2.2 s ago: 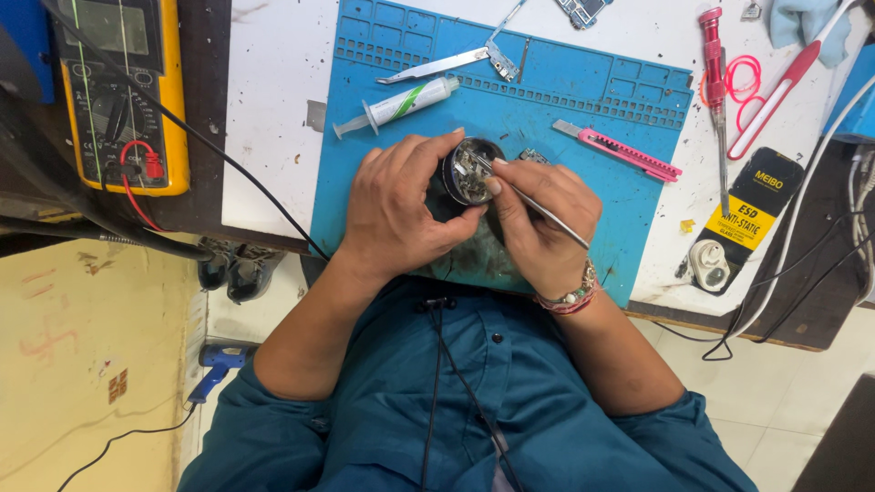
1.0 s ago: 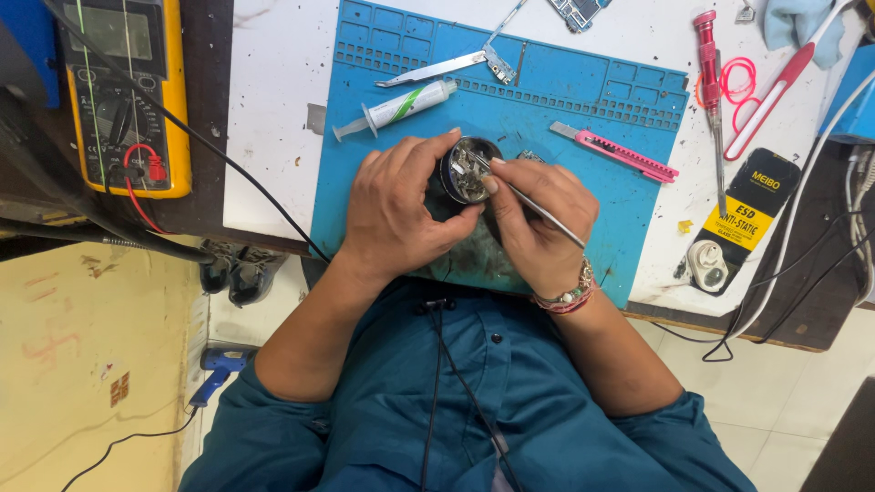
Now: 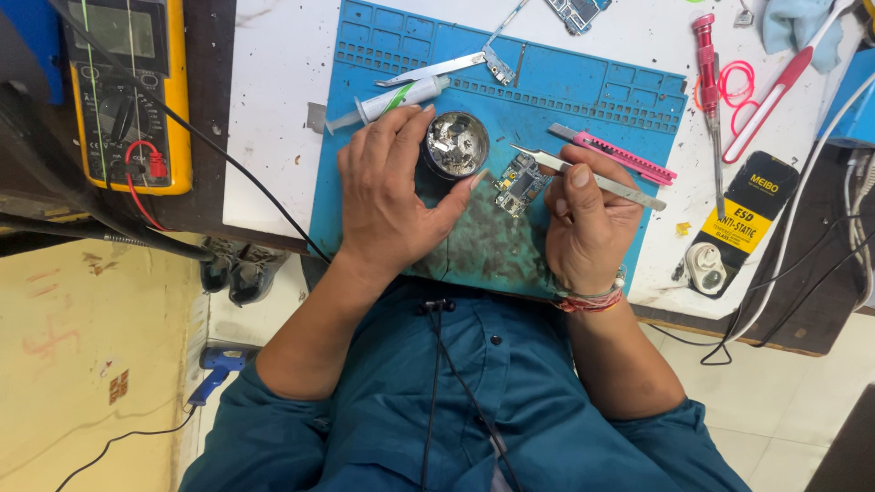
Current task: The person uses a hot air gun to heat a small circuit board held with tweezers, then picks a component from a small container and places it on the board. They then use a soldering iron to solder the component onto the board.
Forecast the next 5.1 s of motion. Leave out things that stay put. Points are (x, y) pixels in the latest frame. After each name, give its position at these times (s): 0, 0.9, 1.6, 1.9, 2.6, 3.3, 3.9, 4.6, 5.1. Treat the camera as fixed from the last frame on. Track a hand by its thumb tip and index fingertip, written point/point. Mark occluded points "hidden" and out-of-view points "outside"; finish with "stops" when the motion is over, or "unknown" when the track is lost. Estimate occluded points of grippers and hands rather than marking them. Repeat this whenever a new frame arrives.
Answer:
small round black container of parts: (455, 146) (468, 169) (469, 171) (469, 171) (457, 151) (464, 158) (471, 169) stops
metal tweezers: (591, 178) (535, 196) (537, 198) (536, 199) (586, 180) (546, 199) (536, 197) stops
left hand: (471, 182)/(426, 111) (484, 204)/(449, 133) (482, 203)/(451, 134) (480, 204)/(453, 136) (476, 184)/(430, 117) (479, 192)/(439, 124) (484, 204)/(450, 135) stops
right hand: (581, 174)/(574, 155) (495, 181)/(504, 160) (498, 179)/(509, 159) (496, 180)/(507, 162) (570, 170)/(573, 153) (505, 178)/(516, 164) (492, 178)/(503, 164) (499, 182)/(512, 168) (491, 179)/(504, 165)

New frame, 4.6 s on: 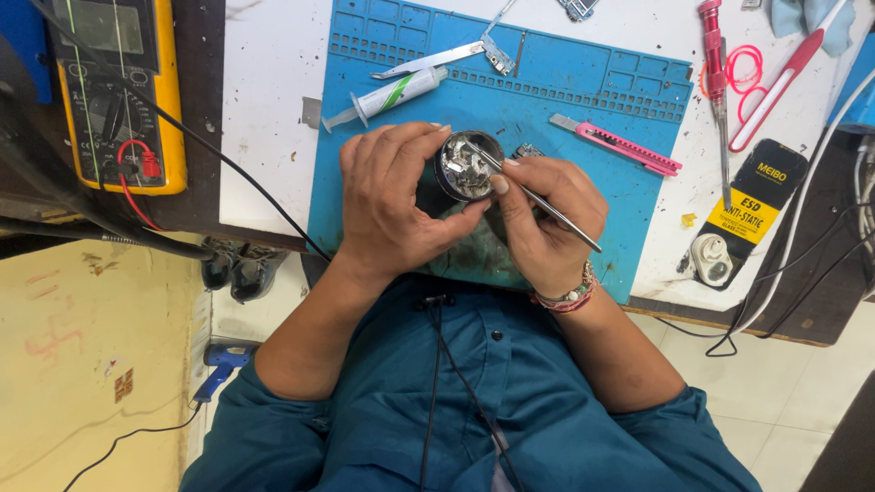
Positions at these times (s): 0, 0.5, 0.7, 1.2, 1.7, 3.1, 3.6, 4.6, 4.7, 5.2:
small round black container of parts: (468, 168) (468, 170) (468, 170) (468, 170) (467, 171) (432, 109) stops
metal tweezers: (537, 200) (532, 197) (536, 200) (534, 199) (532, 200) (618, 241) (591, 235) (583, 237) (582, 242) (585, 246)
small circuit board with gold pads: (526, 152) (526, 152) (526, 152) (526, 152) (526, 152) (518, 177) (516, 169) stops
left hand: (481, 202)/(444, 133) (479, 205)/(448, 136) (481, 203)/(447, 136) (480, 204)/(448, 135) (480, 205)/(448, 137) (511, 216)/(496, 166) (516, 220)/(514, 186) stops
right hand: (497, 179)/(510, 165) (490, 176)/(503, 162) (494, 177)/(507, 165) (493, 178)/(506, 163) (488, 178)/(501, 163) (597, 227)/(607, 210) (569, 222)/(576, 207) (565, 225)/(570, 211) stops

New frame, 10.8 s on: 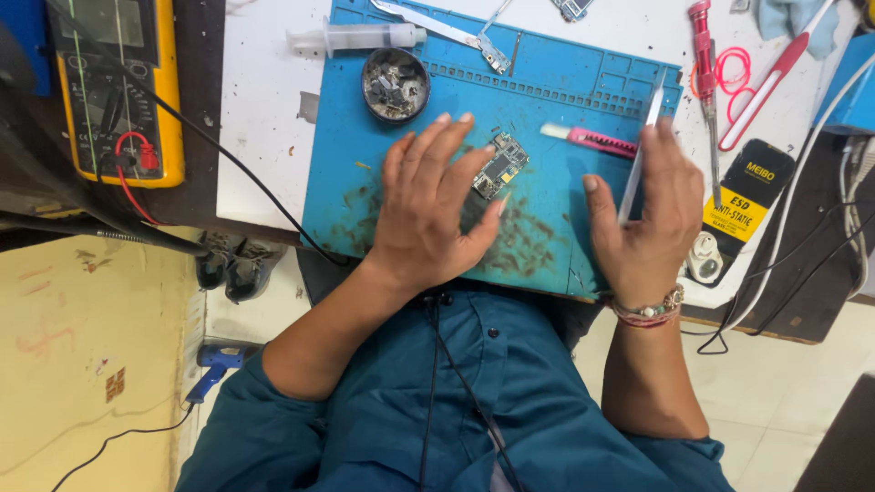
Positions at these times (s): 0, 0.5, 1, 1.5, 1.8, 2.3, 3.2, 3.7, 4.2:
soldering iron with dark handle: hidden hidden hidden (767, 192) (643, 256) (595, 255) stops
right hand: (595, 181)/(645, 135) (603, 186)/(651, 157) (616, 207)/(654, 188) (728, 196)/(733, 166) (644, 234)/(648, 211) (560, 224)/(571, 215) stops

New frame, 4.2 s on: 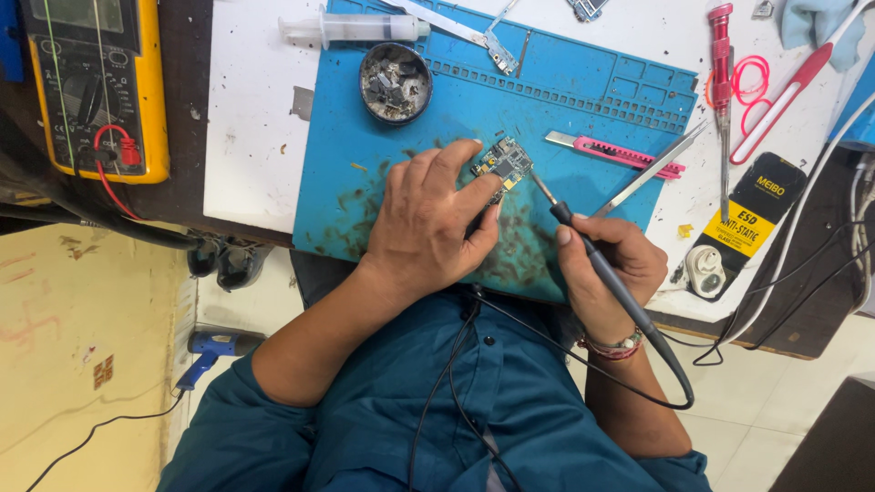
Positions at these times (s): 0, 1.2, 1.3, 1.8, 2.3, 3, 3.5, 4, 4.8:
soldering iron with dark handle: (600, 265) (598, 256) (589, 255) stops
left hand: (493, 212)/(495, 181) (485, 202)/(486, 168) stops
right hand: (564, 227)/(576, 221) (561, 220)/(576, 211) (554, 219)/(569, 209) stops

